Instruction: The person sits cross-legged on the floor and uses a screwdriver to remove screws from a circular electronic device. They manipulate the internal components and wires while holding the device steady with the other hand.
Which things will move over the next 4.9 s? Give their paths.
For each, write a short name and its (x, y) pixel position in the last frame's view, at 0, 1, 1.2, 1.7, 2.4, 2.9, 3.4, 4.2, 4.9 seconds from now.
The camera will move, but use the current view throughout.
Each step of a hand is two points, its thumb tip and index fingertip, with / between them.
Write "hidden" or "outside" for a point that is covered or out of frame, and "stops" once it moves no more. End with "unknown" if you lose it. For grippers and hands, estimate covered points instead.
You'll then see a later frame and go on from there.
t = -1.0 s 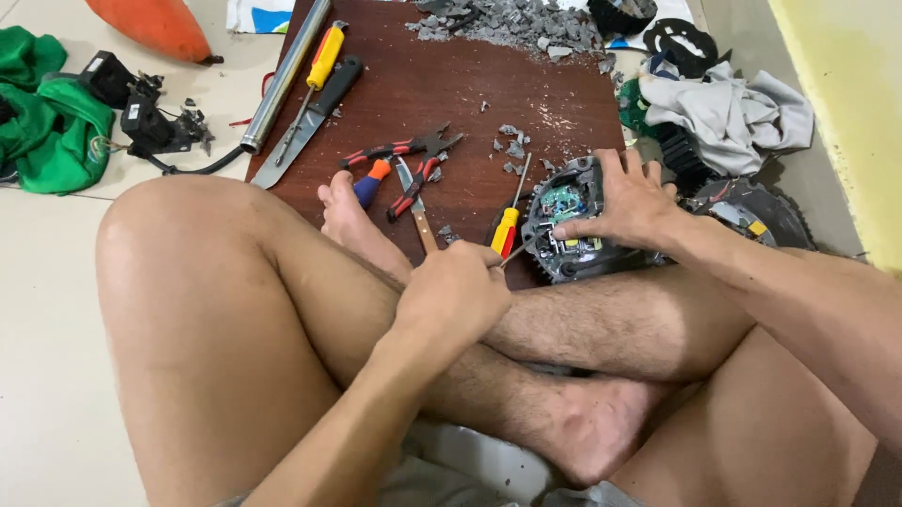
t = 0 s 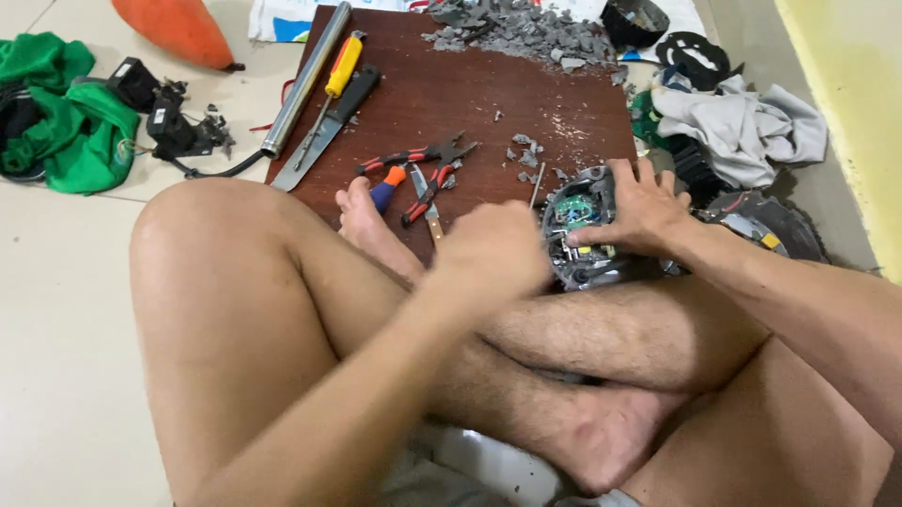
screwdriver with long metal shaft: hidden hidden (530, 267) (516, 276) (539, 278) (553, 278) (523, 278) (535, 281) (508, 277)
left hand: (521, 258)/(519, 263) (606, 298)/(596, 284) (506, 280)/(509, 281) (499, 295)/(519, 289) (544, 316)/(553, 304) (590, 303)/(564, 292) (504, 301)/(523, 297) (529, 297)/(532, 284) (498, 292)/(513, 284)
right hand: (574, 236)/(610, 165) (575, 245)/(609, 171) (569, 246)/(607, 169) (565, 245)/(604, 168) (567, 240)/(611, 167) (568, 241)/(610, 169) (571, 240)/(616, 166) (579, 240)/(627, 167) (572, 229)/(630, 164)

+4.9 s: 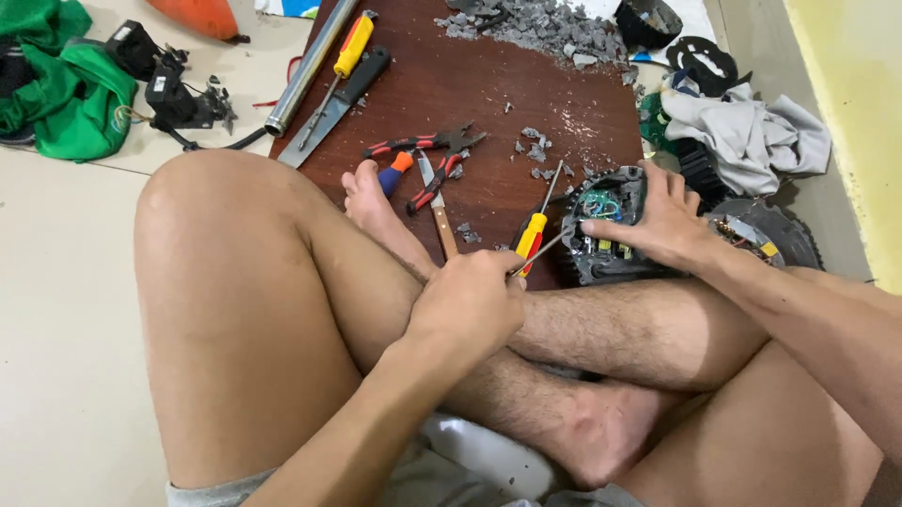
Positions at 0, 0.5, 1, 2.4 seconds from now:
screwdriver with long metal shaft: (521, 266) (540, 259) hidden (513, 227)
left hand: (512, 281)/(526, 274) (519, 281)/(528, 271) (605, 257)/(605, 263) (498, 227)/(491, 244)
right hand: (583, 223)/(642, 161) (581, 215)/(646, 172) (615, 207)/(657, 181) (609, 196)/(636, 165)

